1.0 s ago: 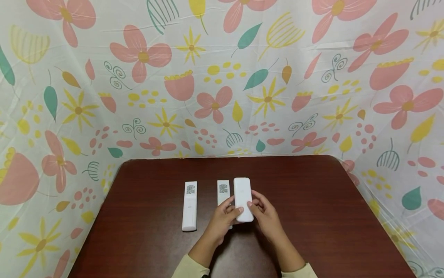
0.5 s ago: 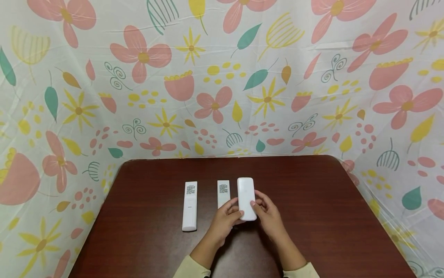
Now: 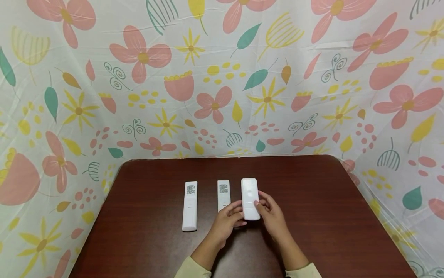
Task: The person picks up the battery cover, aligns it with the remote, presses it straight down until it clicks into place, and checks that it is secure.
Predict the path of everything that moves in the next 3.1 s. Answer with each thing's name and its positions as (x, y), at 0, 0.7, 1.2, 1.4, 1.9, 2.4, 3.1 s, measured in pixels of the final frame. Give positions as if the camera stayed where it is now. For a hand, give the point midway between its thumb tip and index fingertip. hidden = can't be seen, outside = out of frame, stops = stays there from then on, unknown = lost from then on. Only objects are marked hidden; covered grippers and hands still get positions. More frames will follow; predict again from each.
left hand: (251, 207) (254, 212) (257, 216) (258, 218) (260, 220) (263, 222) (264, 224)
right hand: (263, 197) (267, 197) (269, 198) (270, 198) (269, 198) (270, 199) (272, 202)

